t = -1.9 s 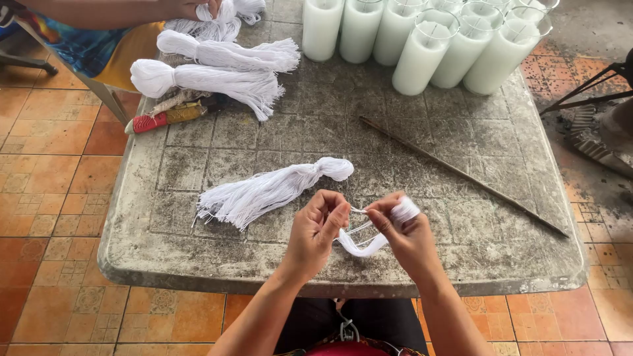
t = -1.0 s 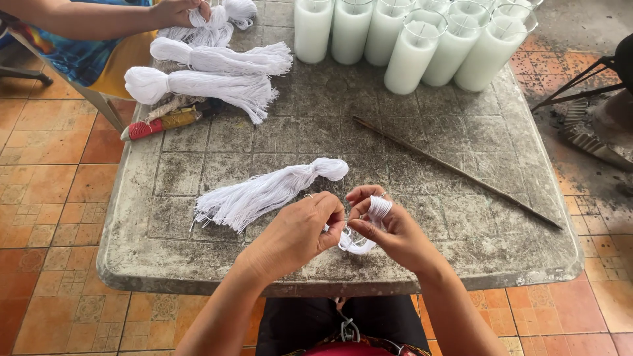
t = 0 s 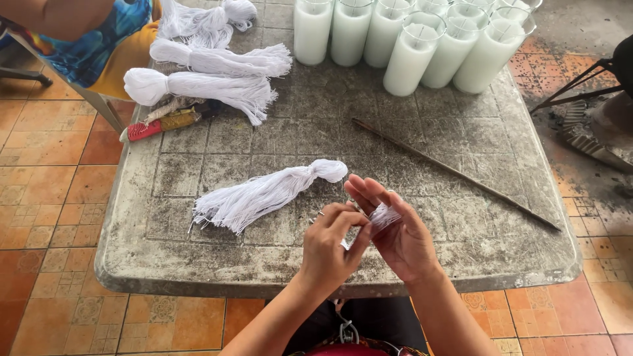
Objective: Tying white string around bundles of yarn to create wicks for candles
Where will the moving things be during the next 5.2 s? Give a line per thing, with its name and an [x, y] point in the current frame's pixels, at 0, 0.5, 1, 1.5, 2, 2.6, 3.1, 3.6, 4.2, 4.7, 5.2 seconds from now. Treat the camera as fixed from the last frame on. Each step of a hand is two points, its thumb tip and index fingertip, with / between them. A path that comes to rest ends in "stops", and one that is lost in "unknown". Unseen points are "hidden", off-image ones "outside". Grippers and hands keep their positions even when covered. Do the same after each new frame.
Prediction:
thin bunch of looped white wicks: [381, 219] [374, 229] [378, 231] [471, 210] [418, 214] [403, 208] [401, 207] [389, 202] [391, 204] [400, 214] [429, 325]
single white string: hidden hidden hidden hidden hidden hidden hidden hidden hidden [318, 182] [373, 269]
left hand: [369, 225]/[366, 228] [360, 224]/[355, 212] [381, 238]/[382, 237] [331, 204]/[324, 225] [315, 180]/[317, 171] [313, 182]/[315, 173] [313, 184]/[315, 174] [315, 184]/[316, 174] [314, 185]/[316, 175] [314, 185]/[315, 176] [312, 176]/[311, 158]
right hand: [396, 197]/[366, 180] [393, 202]/[361, 191] [384, 209]/[354, 190] [593, 185]/[590, 185] [352, 172]/[348, 167] [346, 171]/[340, 172] [342, 173]/[340, 174] [327, 178]/[330, 174] [337, 176]/[336, 168] [328, 189]/[324, 188] [467, 257]/[478, 285]

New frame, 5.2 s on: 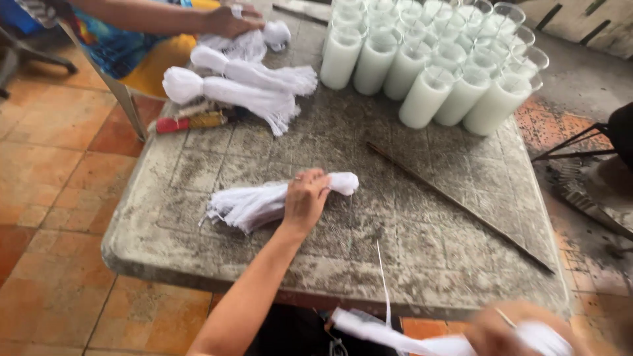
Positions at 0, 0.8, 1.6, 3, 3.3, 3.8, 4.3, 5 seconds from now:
thin bunch of looped white wicks: [435, 345] [432, 257] [418, 253] [406, 248] [405, 251] [401, 249] [446, 265] [480, 241]
single white string: [385, 285] [383, 231] [355, 232] [376, 241] [383, 247] [376, 244] [395, 225] [384, 222]
left hand: [329, 190]/[331, 174] [297, 235]/[300, 224] [302, 236]/[296, 235] [370, 242]/[369, 240] [368, 239]/[368, 242] [361, 236]/[363, 244] [343, 241]/[348, 243] [323, 222]/[319, 219]
right hand: [477, 284]/[486, 311] [430, 223]/[434, 220] [350, 244]/[357, 243] [365, 250]/[366, 248] [364, 250]/[366, 247] [360, 250]/[362, 244] [439, 215]/[448, 213] [445, 233]/[452, 231]

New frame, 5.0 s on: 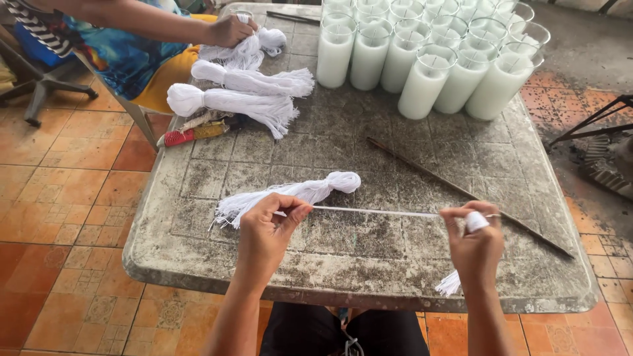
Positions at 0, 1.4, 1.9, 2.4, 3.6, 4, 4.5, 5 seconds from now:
thin bunch of looped white wicks: [475, 223] [370, 266] [374, 269] [376, 264] [368, 268] [372, 265] [376, 264] [383, 262]
single white string: [374, 212] [313, 261] [324, 259] [371, 217] [353, 226] [350, 221] [356, 224] [358, 223]
left hand: [310, 214]/[307, 213] [349, 229]/[341, 214] [353, 228]/[350, 226] [382, 259]/[371, 247] [343, 216]/[344, 222] [338, 211]/[339, 217] [341, 212]/[341, 220] [349, 220]/[347, 226]
right hand: [440, 219]/[447, 216] [354, 231]/[356, 229] [357, 229]/[359, 222] [372, 212]/[370, 212] [369, 218]/[359, 223] [353, 228]/[357, 217] [366, 223]/[362, 222] [373, 221]/[366, 223]

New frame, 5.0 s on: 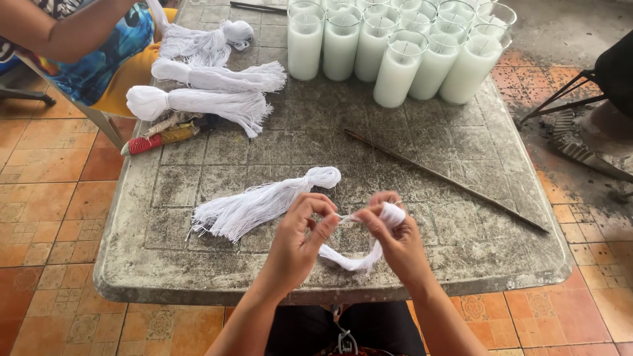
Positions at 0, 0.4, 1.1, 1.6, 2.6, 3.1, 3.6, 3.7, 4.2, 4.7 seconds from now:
thin bunch of looped white wicks: [374, 255] [357, 248] [367, 227] [369, 228] [397, 201] [390, 199] [393, 201] [386, 254] [420, 235] [405, 228]
single white string: [345, 219] [352, 267] [357, 258] [355, 277] hidden hidden hidden hidden hidden hidden
single white string: hidden hidden hidden hidden hidden hidden [320, 200] [339, 233] [369, 207] [360, 214]
left hand: [336, 216]/[335, 223] [326, 216]/[325, 218] [350, 226]/[346, 227] [349, 223]/[345, 210] [304, 180]/[306, 170] [306, 185]/[307, 180] [304, 187]/[308, 186] [302, 184]/[306, 180] [321, 228]/[334, 217] [313, 229]/[310, 225]
right hand: [361, 215]/[353, 217] [341, 227]/[341, 232] [381, 201]/[350, 198] [390, 200]/[358, 191] [339, 161]/[334, 167] [325, 171]/[332, 172] [373, 224]/[369, 216] [461, 260]/[445, 267] [414, 186]/[420, 188] [335, 229]/[338, 215]

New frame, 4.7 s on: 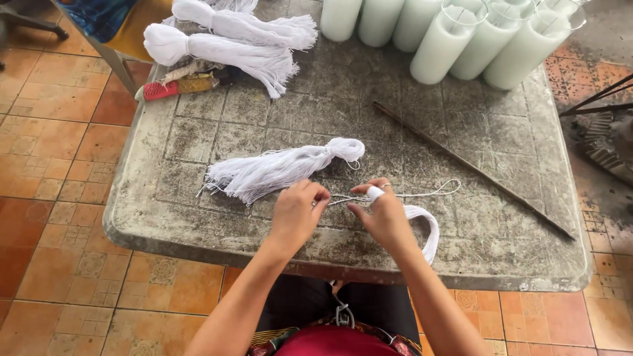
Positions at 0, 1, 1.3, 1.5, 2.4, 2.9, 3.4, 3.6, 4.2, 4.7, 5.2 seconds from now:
thin bunch of looped white wicks: [427, 218] [421, 215] [420, 226] [383, 188] [398, 235] [448, 234] [444, 223] [385, 197] [399, 192] [413, 203] [408, 245]
single white string: [381, 197] [345, 201] [352, 204] [353, 191] [382, 194] [393, 173] [354, 210] [350, 203] [359, 201] [365, 211] [362, 228]
left hand: [328, 204]/[326, 201] [307, 199]/[297, 199] [319, 205]/[309, 202] [345, 190]/[333, 185] [379, 174]/[380, 169] [324, 181]/[338, 194] [333, 193]/[341, 205] [348, 205]/[350, 213] [352, 198]/[353, 180] [367, 236]/[373, 237] [402, 209]/[407, 202]
right hand: [352, 208]/[356, 194] [345, 206]/[351, 204] [340, 213]/[341, 196] [348, 199]/[349, 187] [378, 197]/[378, 201] [454, 168]/[469, 169] [374, 212]/[375, 192] [351, 211]/[350, 207] [364, 193]/[364, 184] [359, 205]/[357, 201] [406, 208]/[405, 205]

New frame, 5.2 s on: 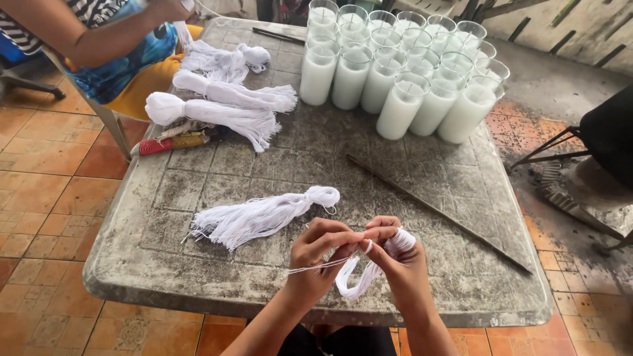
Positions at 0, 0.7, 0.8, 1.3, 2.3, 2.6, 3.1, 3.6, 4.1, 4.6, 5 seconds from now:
thin bunch of looped white wicks: [367, 278] [362, 278] [361, 279] [361, 279] [357, 282] [360, 279] [364, 280] [357, 263] [373, 254] [368, 248] [359, 254]
single white string: [326, 264] [358, 233] [354, 234] [353, 229] [341, 238] [341, 238] [342, 242] [329, 252] [337, 246] [346, 240] [351, 235]
left hand: [357, 245]/[360, 239] [354, 236]/[350, 238] [350, 231]/[349, 237] [350, 233]/[352, 235] [333, 228]/[334, 234] [332, 226]/[334, 235] [327, 228]/[330, 236] [329, 243]/[325, 244] [334, 236]/[330, 235] [338, 236]/[336, 237] [353, 248]/[350, 238]
right hand: [363, 245]/[362, 243] [360, 236]/[363, 235] [359, 239]/[361, 239] [356, 237]/[356, 236] [352, 236]/[351, 240] [349, 238]/[349, 235] [355, 237]/[352, 235] [331, 249]/[333, 242] [342, 247]/[345, 245] [358, 250]/[357, 252] [367, 229]/[354, 239]

